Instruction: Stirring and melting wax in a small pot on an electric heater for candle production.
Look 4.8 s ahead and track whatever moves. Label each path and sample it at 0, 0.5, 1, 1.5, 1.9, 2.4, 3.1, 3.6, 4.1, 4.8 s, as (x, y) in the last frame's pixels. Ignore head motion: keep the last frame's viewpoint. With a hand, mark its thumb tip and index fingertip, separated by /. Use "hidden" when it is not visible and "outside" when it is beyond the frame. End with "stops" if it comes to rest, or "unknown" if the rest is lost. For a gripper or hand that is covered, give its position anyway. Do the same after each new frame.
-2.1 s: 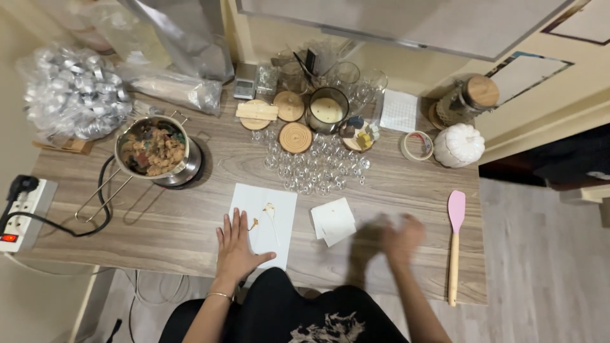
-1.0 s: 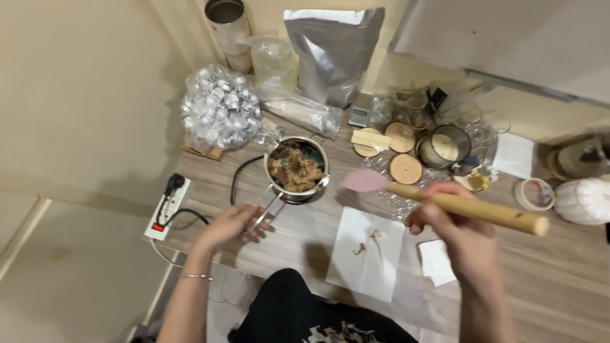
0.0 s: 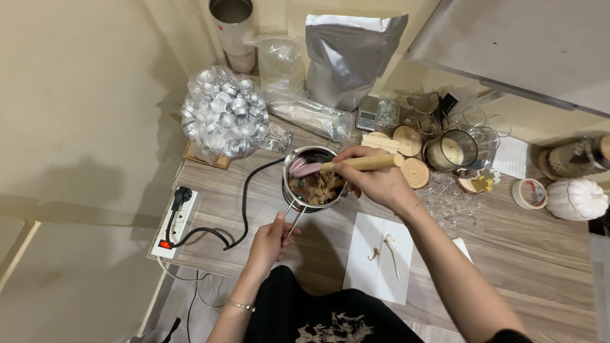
pink spatula with wooden handle: (338, 166) (357, 156) (334, 161) (345, 159) (349, 184) (352, 181) (330, 178) (347, 190) (345, 179) (352, 184)
left hand: (282, 214)/(298, 236) (280, 212)/(297, 235) (278, 212)/(296, 234) (278, 214)/(294, 236) (277, 215)/(286, 235) stops
right hand: (341, 163)/(338, 163) (354, 158)/(352, 158) (332, 160)/(331, 161) (342, 158)/(338, 159) (350, 185)/(347, 179) (350, 172)/(352, 176) (329, 176)/(333, 175) (346, 200)/(337, 193) (343, 169)/(341, 170) (347, 175)/(349, 176)

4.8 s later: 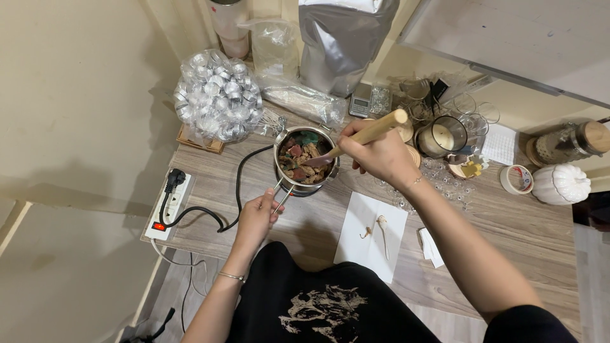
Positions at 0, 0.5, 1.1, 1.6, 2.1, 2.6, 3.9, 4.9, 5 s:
pink spatula with wooden handle: (346, 146) (333, 145) (352, 140) (325, 157) (318, 131) (333, 146) (344, 158) (340, 162) (346, 154)
right hand: (341, 140)/(342, 143) (329, 147)/(327, 144) (348, 134)/(350, 141) (323, 165)/(322, 163) (317, 141)/(311, 139) (329, 147)/(335, 146) (343, 160)/(345, 154) (340, 166)/(340, 163) (344, 158)/(344, 154)

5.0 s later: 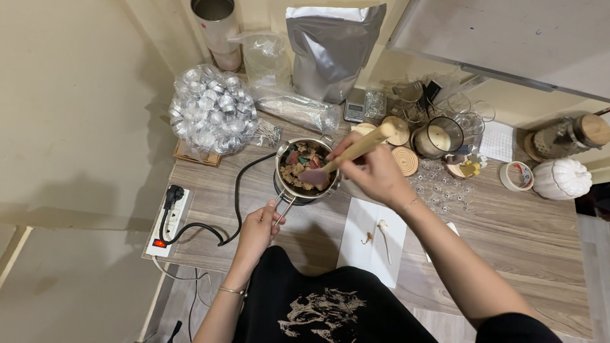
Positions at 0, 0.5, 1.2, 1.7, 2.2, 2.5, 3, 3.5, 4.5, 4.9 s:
pink spatula with wooden handle: (340, 160) (334, 157) (321, 152) (323, 150) (344, 147) (347, 147) (350, 144) (350, 152) (338, 165) (343, 177)
right hand: (338, 164)/(338, 160) (332, 158)/(334, 152) (320, 147)/(324, 148) (318, 148)/(323, 146) (340, 147)/(342, 146) (342, 147)/(345, 146) (344, 143)/(349, 143) (347, 150)/(351, 148) (338, 168)/(334, 164) (340, 183)/(344, 187)

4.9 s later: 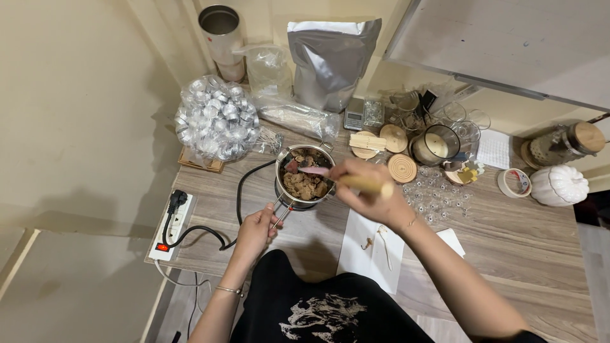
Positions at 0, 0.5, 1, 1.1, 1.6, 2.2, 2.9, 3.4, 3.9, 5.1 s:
pink spatula with wooden handle: (341, 178) (361, 191) (385, 181) (385, 181) (380, 184) (372, 217) (368, 215) (361, 210) (359, 212) (378, 222)
round wooden coaster with rings: (402, 168) (402, 168) (402, 168) (402, 168) (402, 168) (402, 168) (409, 174) (408, 170) (415, 170) (377, 182)
left hand: (271, 204)/(279, 225) (272, 205)/(280, 226) (270, 208)/(275, 221) (270, 210)/(267, 217) (306, 243)/(302, 236) (386, 223)/(383, 214) (376, 218)/(369, 206) (371, 217)/(365, 205) (367, 219)/(363, 206) (379, 227)/(374, 221)
right hand: (338, 184)/(342, 188) (360, 201)/(360, 202) (413, 176)/(402, 175) (412, 176)/(401, 175) (409, 193)/(405, 186) (403, 239)/(396, 227) (415, 190)/(420, 161) (411, 186)/(416, 152) (418, 188)/(424, 151) (403, 224)/(405, 216)

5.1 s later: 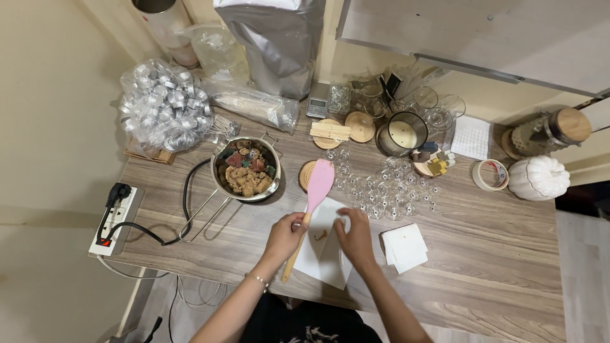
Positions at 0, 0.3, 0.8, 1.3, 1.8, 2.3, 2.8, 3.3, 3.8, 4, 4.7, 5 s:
pink spatula with wooden handle: (307, 219) (296, 220) (311, 205) (308, 203) (306, 205) (299, 206) stops
left hand: (308, 224)/(307, 217) (299, 220)/(297, 215) (312, 203)/(310, 199) (310, 201)/(307, 199) (314, 216)/(294, 199) (220, 271)/(227, 274) (234, 202)/(210, 178) (233, 200)/(220, 176) (233, 204)/(219, 179) (234, 204)/(219, 179) (203, 268)/(209, 262) (131, 223)/(127, 206)
right hand: (337, 221)/(340, 213) (346, 246)/(347, 237) (335, 249)/(333, 241) (342, 255)/(339, 249) (339, 251)/(338, 246) (268, 289)/(266, 282) (273, 193)/(286, 168) (249, 203)/(275, 169) (249, 200)/(277, 170) (251, 198)/(280, 169) (292, 206)/(309, 197) (288, 203)/(308, 185)

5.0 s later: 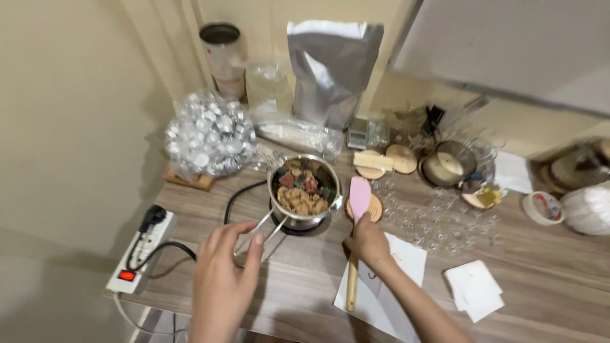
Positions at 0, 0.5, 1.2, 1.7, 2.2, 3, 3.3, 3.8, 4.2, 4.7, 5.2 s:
pink spatula with wooden handle: (356, 240) (384, 217) (408, 157) (362, 167) (369, 162) (352, 152) (338, 153) (371, 142) (349, 162) (347, 142) (349, 142)
left hand: (260, 240)/(251, 228) (278, 240)/(241, 206) (272, 231)/(260, 240) (277, 237)/(263, 249) stops
right hand: (349, 239)/(366, 222) (378, 203)/(391, 198) (381, 158)/(384, 152) (349, 168)/(353, 171) (355, 170)/(352, 168) (339, 157)/(344, 157) (329, 159)/(330, 158) (356, 150)/(360, 151) (336, 170)/(339, 169) (323, 150)/(325, 146) (335, 152)/(341, 145)

